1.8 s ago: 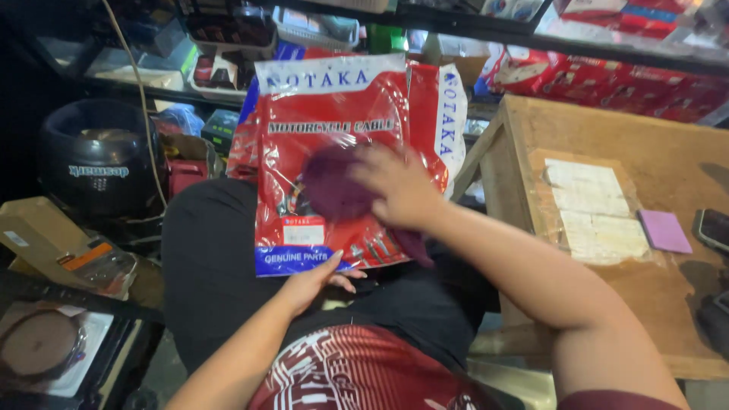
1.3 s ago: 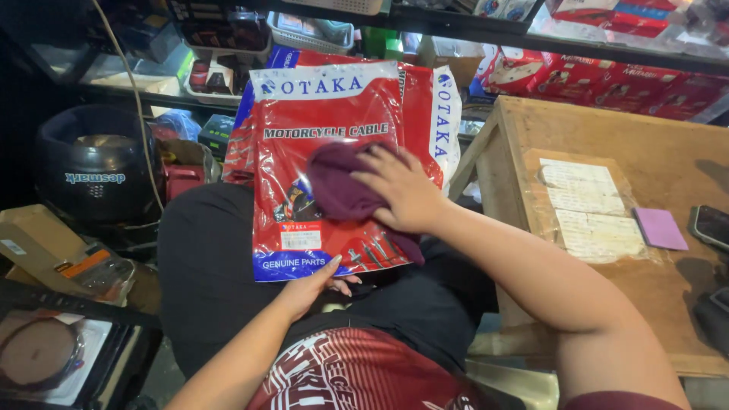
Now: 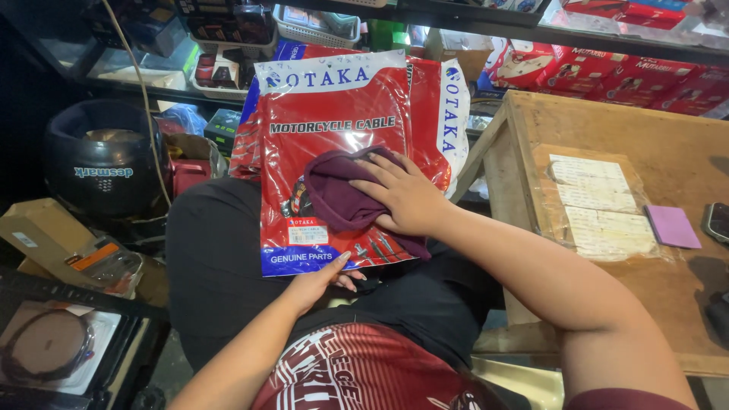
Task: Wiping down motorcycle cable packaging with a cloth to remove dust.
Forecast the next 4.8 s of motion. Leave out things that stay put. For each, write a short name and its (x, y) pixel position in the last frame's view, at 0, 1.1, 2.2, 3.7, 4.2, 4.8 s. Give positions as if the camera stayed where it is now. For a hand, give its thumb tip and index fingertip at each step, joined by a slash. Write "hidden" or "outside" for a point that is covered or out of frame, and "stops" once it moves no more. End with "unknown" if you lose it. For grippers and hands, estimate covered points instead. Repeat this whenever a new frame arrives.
maroon cloth: (351, 194) (349, 193) (350, 193) (365, 171) (328, 242) (353, 187)
left hand: (344, 256)/(356, 272) (343, 256)/(356, 272) (343, 256)/(357, 268) (348, 270)/(363, 290) (328, 260)/(336, 258) (327, 252)/(336, 259)
right hand: (381, 219)/(354, 181) (381, 219)/(354, 180) (379, 218)/(354, 179) (378, 200)/(369, 153) (365, 250)/(333, 222) (393, 206)/(361, 177)

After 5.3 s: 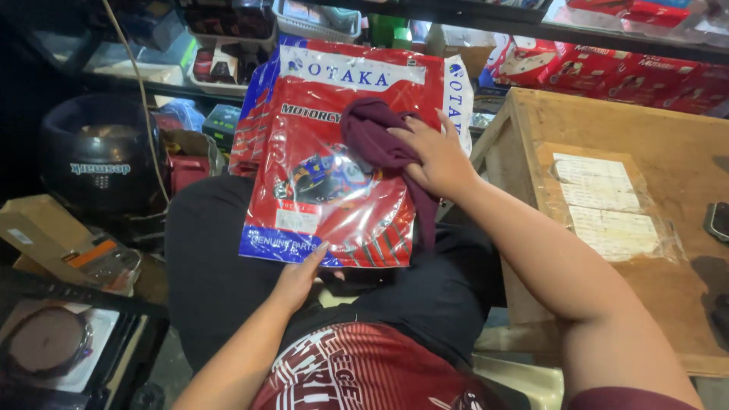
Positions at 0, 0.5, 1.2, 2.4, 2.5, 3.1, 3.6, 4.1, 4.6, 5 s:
maroon cloth: (382, 142) (342, 201) (382, 146) (340, 216) (375, 149) (376, 152) (370, 163) (354, 195) (360, 180) (384, 182)
red Otaka motorcycle cable packet: (339, 157) (339, 158) (341, 165) (344, 168) stops
left hand: (322, 248)/(334, 249) (347, 252)/(363, 251) (346, 256)/(358, 256) (346, 259)/(355, 258) stops
right hand: (407, 169)/(391, 132) (376, 222)/(348, 187) (400, 174)/(393, 124) (372, 225)/(343, 191) (386, 180)/(375, 140) (395, 180)/(385, 139) (385, 185)/(377, 149) (386, 211)/(362, 178) (388, 201)/(364, 166) (414, 198)/(389, 171)

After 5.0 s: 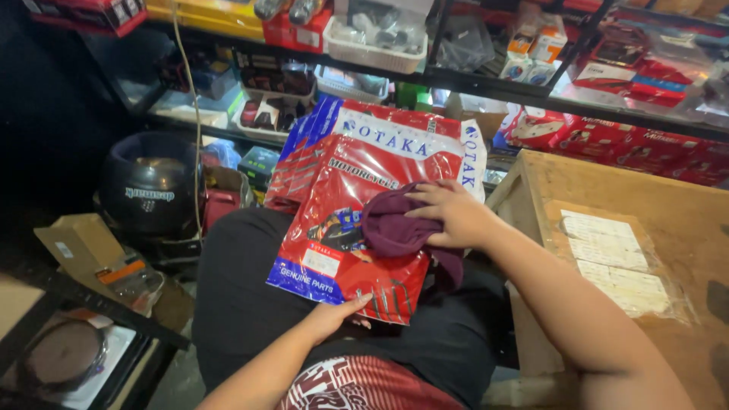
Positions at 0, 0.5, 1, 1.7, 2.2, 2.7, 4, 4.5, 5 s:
maroon cloth: (403, 224) (398, 221) (393, 223) (394, 223) (393, 223) (393, 224) (391, 223) (387, 225) (391, 229)
right hand: (431, 242)/(409, 215) (422, 239)/(405, 210) (416, 242)/(400, 210) (417, 240)/(400, 209) (416, 241)/(399, 209) (416, 244)/(398, 208) (415, 244)/(398, 206) (409, 247)/(393, 208) (409, 257)/(408, 211)

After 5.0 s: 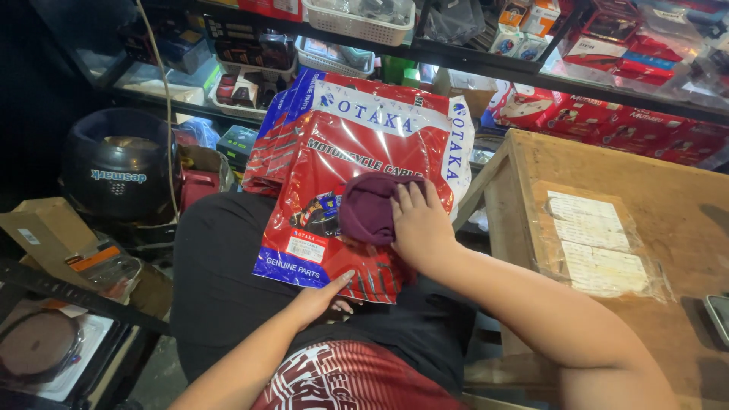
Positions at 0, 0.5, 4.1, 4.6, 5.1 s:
maroon cloth: (378, 212) (396, 207) (413, 195) stops
red Otaka motorcycle cable packet: (353, 189) (355, 187) (387, 206) stops
right hand: (396, 241)/(396, 193) (400, 245)/(417, 199) (412, 225)/(423, 171) (412, 227)/(421, 175) (409, 219)/(423, 171)

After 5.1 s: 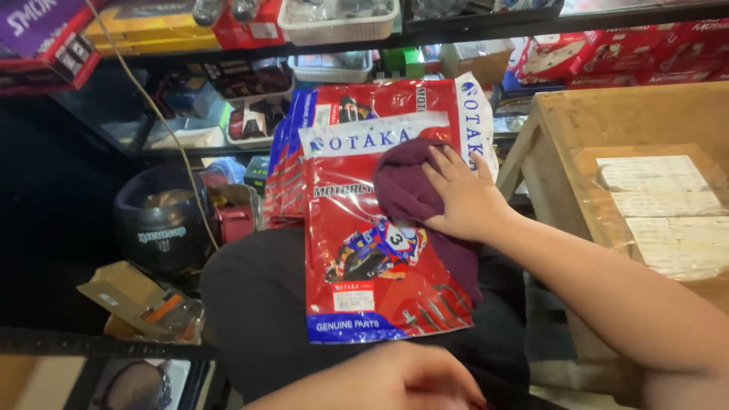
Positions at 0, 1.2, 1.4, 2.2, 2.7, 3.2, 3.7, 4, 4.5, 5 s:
maroon cloth: (419, 194) (383, 266) (425, 177) (330, 193) (358, 322) (381, 164) (379, 317) (397, 227) (400, 166) (388, 221)
left hand: (457, 408)/(471, 403) (384, 313)/(400, 326) (382, 311)/(399, 321) (374, 304)/(394, 299) (367, 308)/(386, 299) (383, 316)/(408, 321) (394, 327)/(406, 311) (391, 321)/(402, 325) (392, 325)/(408, 341) (400, 333)/(413, 354)
right hand: (423, 221)/(427, 164) (412, 282)/(374, 243) (432, 206)/(424, 155) (308, 205)/(323, 157) (376, 351)/(355, 317) (356, 167)/(380, 128) (389, 356)/(366, 302) (395, 242)/(392, 187) (371, 157)/(400, 123) (384, 244)/(396, 181)

